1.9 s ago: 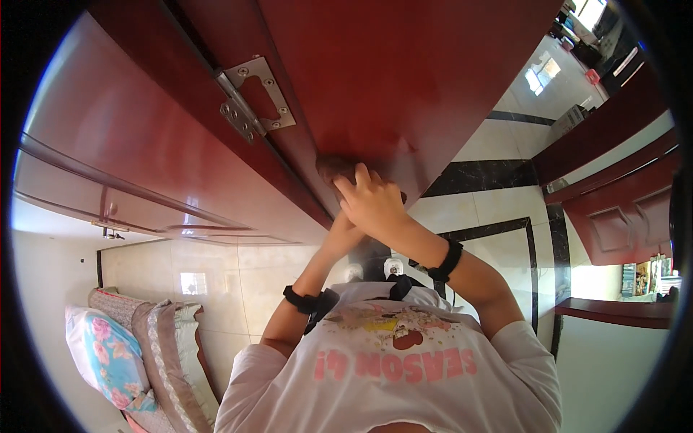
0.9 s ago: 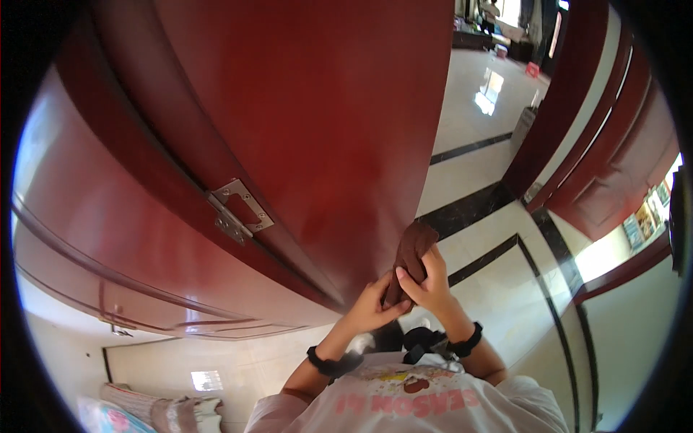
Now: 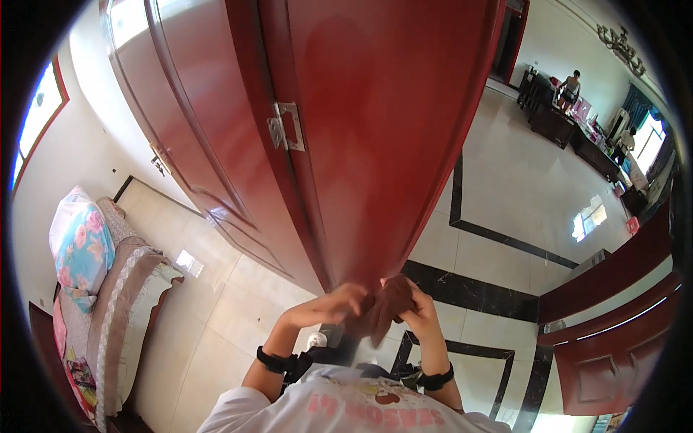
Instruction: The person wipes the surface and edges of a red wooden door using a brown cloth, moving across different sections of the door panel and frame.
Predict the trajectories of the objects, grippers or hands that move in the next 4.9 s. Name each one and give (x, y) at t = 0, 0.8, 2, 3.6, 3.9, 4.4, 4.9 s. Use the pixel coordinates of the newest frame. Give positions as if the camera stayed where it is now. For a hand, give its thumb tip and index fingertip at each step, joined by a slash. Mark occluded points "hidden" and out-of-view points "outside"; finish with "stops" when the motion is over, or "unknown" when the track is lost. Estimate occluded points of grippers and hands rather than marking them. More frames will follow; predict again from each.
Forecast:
brown cloth: (384, 305) (330, 302) (327, 288) (312, 276) (314, 300) (313, 317) (322, 301)
left hand: (349, 317)/(365, 295) (305, 283)/(309, 274) (283, 268)/(289, 265) (306, 262)/(321, 248) (302, 281)/(325, 268) (298, 290)/(319, 286) (304, 258)/(328, 274)
right hand: (397, 306)/(391, 287) (338, 318)/(350, 304) (377, 295)/(382, 289) (345, 322)/(340, 305) (322, 300)/(335, 250) (319, 319)/(319, 295) (339, 291)/(340, 276)

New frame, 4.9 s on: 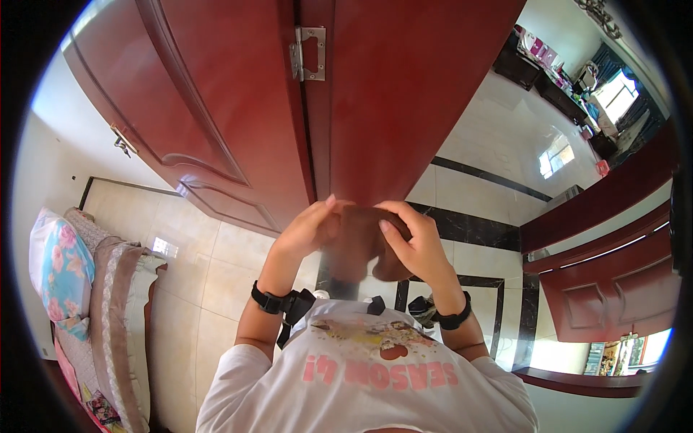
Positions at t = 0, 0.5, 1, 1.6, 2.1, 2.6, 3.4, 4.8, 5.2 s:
brown cloth: (363, 240) (374, 225) (351, 190) (389, 187) outside outside outside outside outside
left hand: (334, 198)/(360, 210) (365, 205)/(354, 205) (347, 188)/(348, 181) (381, 169)/(396, 154) outside unknown
right hand: (383, 225)/(380, 210) (386, 220)/(389, 203) (357, 220)/(364, 185) (391, 166)/(419, 126) unknown

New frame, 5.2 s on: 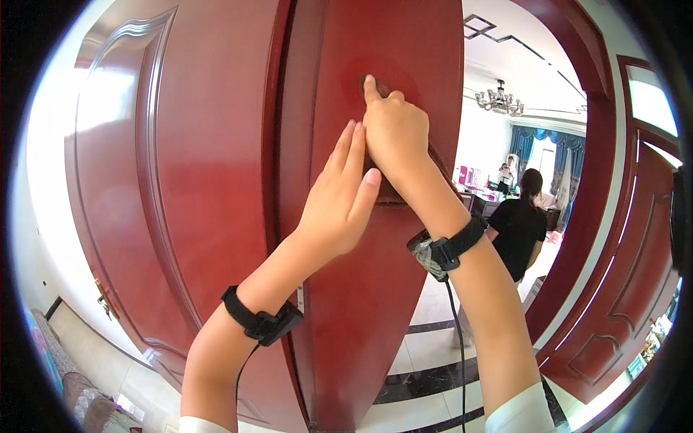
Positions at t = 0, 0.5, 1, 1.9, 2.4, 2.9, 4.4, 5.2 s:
brown cloth: (390, 186) (406, 173) (414, 187) (400, 147) (394, 217) (414, 164) (380, 192) (375, 242)
left hand: (375, 174)/(360, 125) (409, 207)/(397, 157) (409, 213)/(410, 185) (389, 162)/(394, 176) (383, 224)/(388, 235) (397, 171)/(399, 186) (372, 207)/(377, 220) (362, 257)/(364, 270)
right hand: (377, 111)/(378, 78) (395, 110)/(392, 77) (414, 114)/(417, 91) (393, 79)/(391, 58) (375, 149)/(365, 115) (415, 97)/(419, 73) (367, 113)/(360, 91) (373, 174)/(371, 139)

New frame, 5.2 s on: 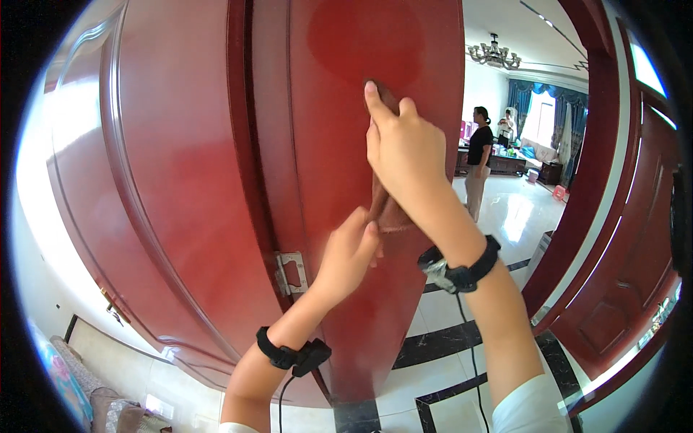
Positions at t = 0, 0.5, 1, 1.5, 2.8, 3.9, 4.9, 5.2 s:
brown cloth: (386, 204) (387, 263) (395, 201) (363, 228) (397, 203) (337, 233) (414, 286) (381, 274)
left hand: (372, 221)/(375, 236) (378, 282)/(379, 290) (380, 231)/(381, 247) (350, 251)/(355, 261) (390, 227)/(393, 239) (356, 306)/(367, 306) (405, 307)/(407, 316) (374, 294)/(382, 301)
right hand: (376, 127)/(370, 89) (374, 218)/(371, 183) (386, 124)/(384, 89) (348, 156)/(333, 124) (385, 126)/(377, 91) (340, 249)/(321, 224) (408, 235)/(406, 205) (371, 212)/(366, 178)

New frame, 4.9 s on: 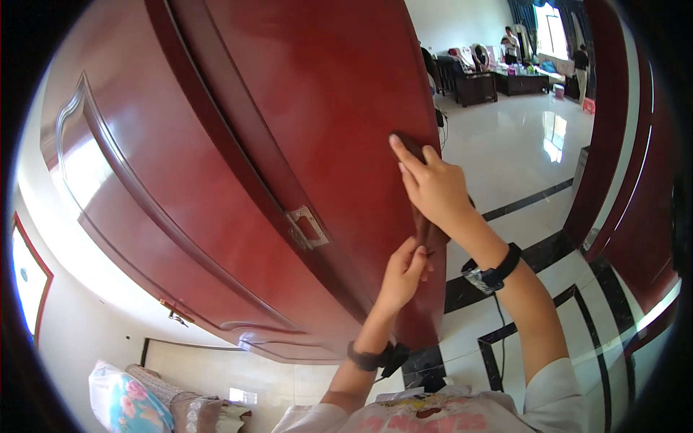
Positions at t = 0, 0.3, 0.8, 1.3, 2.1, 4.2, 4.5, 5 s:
brown cloth: (426, 221) (385, 214) (381, 174) (390, 217) (328, 295) (381, 46) (376, 83) (315, 85)
left hand: (423, 245)/(428, 254) (386, 236)/(397, 242) (379, 208)/(385, 219) (390, 247)/(397, 244) (320, 296)/(328, 273) (368, 79)/(364, 77) (383, 118)/(368, 105) (297, 118)/(283, 98)
right hand: (408, 169)/(394, 140) (361, 155)/(343, 124) (354, 104)/(344, 70) (368, 156)/(360, 120) (318, 301)/(297, 271) (326, 2)/outside (330, 30)/(304, 11) (268, 25)/(252, 4)

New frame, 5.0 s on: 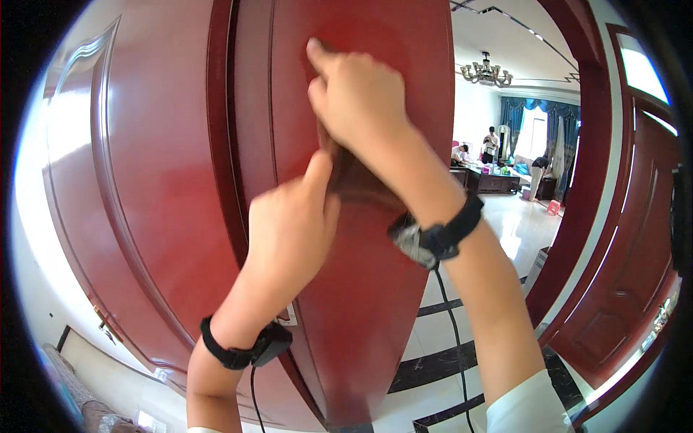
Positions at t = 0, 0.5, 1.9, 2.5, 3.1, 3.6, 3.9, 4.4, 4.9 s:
brown cloth: (352, 168) (363, 200) (398, 210) (391, 211) (443, 255) (404, 282) (412, 223) (375, 305) (383, 302)
left hand: (324, 196)/(318, 169) (339, 234)/(336, 214) (372, 257)/(367, 244) (361, 239)/(348, 225) (412, 276)/(406, 264) (384, 302)/(378, 295) (376, 252)/(370, 246) (353, 332)/(353, 325) (359, 314)/(362, 318)
right hand: (327, 79)/(321, 47) (339, 118)/(329, 82) (374, 142)/(361, 105) (363, 132)/(344, 100) (420, 186)/(413, 151) (392, 216)/(382, 177) (389, 153)/(380, 115) (360, 252)/(355, 214) (377, 245)/(373, 207)

